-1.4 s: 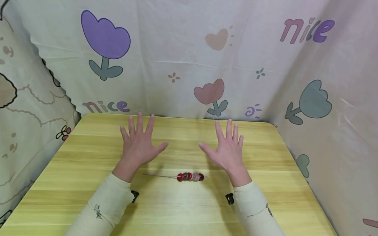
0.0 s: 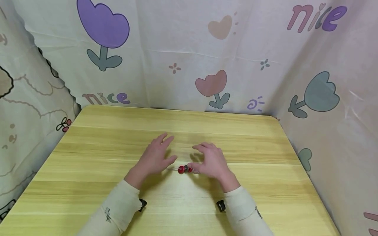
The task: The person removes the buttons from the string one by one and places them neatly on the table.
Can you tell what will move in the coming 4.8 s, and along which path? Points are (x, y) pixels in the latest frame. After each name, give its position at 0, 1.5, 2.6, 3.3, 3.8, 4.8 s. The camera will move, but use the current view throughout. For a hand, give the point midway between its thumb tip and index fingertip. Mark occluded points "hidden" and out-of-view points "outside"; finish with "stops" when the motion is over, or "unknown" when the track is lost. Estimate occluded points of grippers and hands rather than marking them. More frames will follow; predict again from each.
red button: (181, 170) (181, 169) (183, 160) (185, 159) (185, 160) (179, 159)
brown button: (186, 168) (186, 168) (185, 160) stops
string with pink and dark red buttons: (194, 170) (194, 164) (187, 161) stops
left hand: (170, 147) (173, 171) (174, 163) (179, 161) (183, 164) (176, 163)
right hand: (187, 157) (183, 170) (183, 163) stops

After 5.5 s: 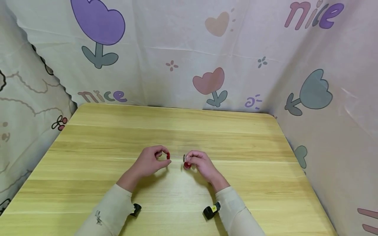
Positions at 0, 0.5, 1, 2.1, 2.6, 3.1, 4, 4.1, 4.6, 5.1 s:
red button: (168, 156) (163, 156) (157, 157) (143, 158) (137, 162) (135, 164) stops
string with pink and dark red buttons: (187, 159) (187, 159) (186, 161) (181, 166) stops
left hand: (166, 160) (160, 160) (154, 161) (140, 162) (134, 166) (130, 167) (128, 167) (130, 165) (147, 161) (165, 162)

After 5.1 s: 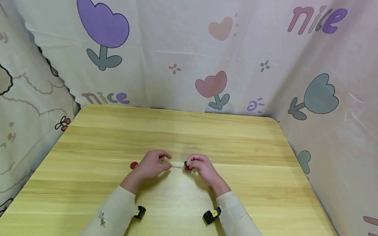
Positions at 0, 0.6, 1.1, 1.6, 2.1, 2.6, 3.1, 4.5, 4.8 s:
brown button: (185, 165) (186, 164) (185, 164) (180, 162) (180, 162) (177, 161) (170, 160) (145, 156) (137, 156)
left hand: (167, 164) (179, 167) (179, 169) (174, 166) (176, 165) (174, 165) (167, 164) (142, 159) (134, 160)

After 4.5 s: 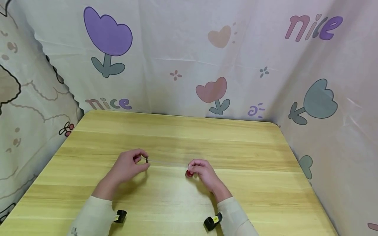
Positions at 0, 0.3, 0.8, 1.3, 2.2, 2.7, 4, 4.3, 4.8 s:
brown button: (147, 160) (139, 160) (130, 162) (124, 165) (122, 168) (122, 168) hidden hidden (122, 168)
left hand: (144, 163) (136, 164) (126, 165) (120, 169) (118, 171) (117, 171) (148, 152) (156, 152) (169, 159)

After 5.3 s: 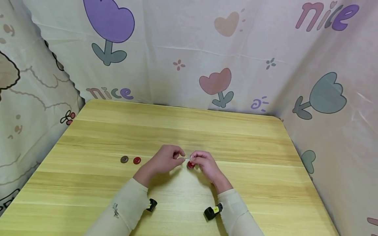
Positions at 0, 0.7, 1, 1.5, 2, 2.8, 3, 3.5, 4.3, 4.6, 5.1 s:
red button: (191, 165) (191, 165) (193, 166) (193, 166) (192, 166) (192, 166) (192, 166) (190, 161) (187, 156) (185, 155) (183, 157)
left hand: (181, 160) (177, 159) (172, 157) (165, 155) (166, 157) (182, 156) (183, 158) (180, 158) (175, 154) stops

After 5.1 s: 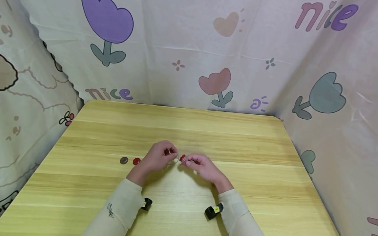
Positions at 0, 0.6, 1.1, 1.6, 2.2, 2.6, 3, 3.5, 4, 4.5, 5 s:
red button: (182, 158) (184, 157) (183, 159) (182, 159) (183, 159) (182, 160) (179, 158) (174, 155) (169, 154) (160, 151) (151, 149)
left hand: (173, 156) (173, 158) (174, 155) (176, 159) (179, 161) (180, 163) (176, 162) (171, 160) (165, 158) (156, 155) (147, 153)

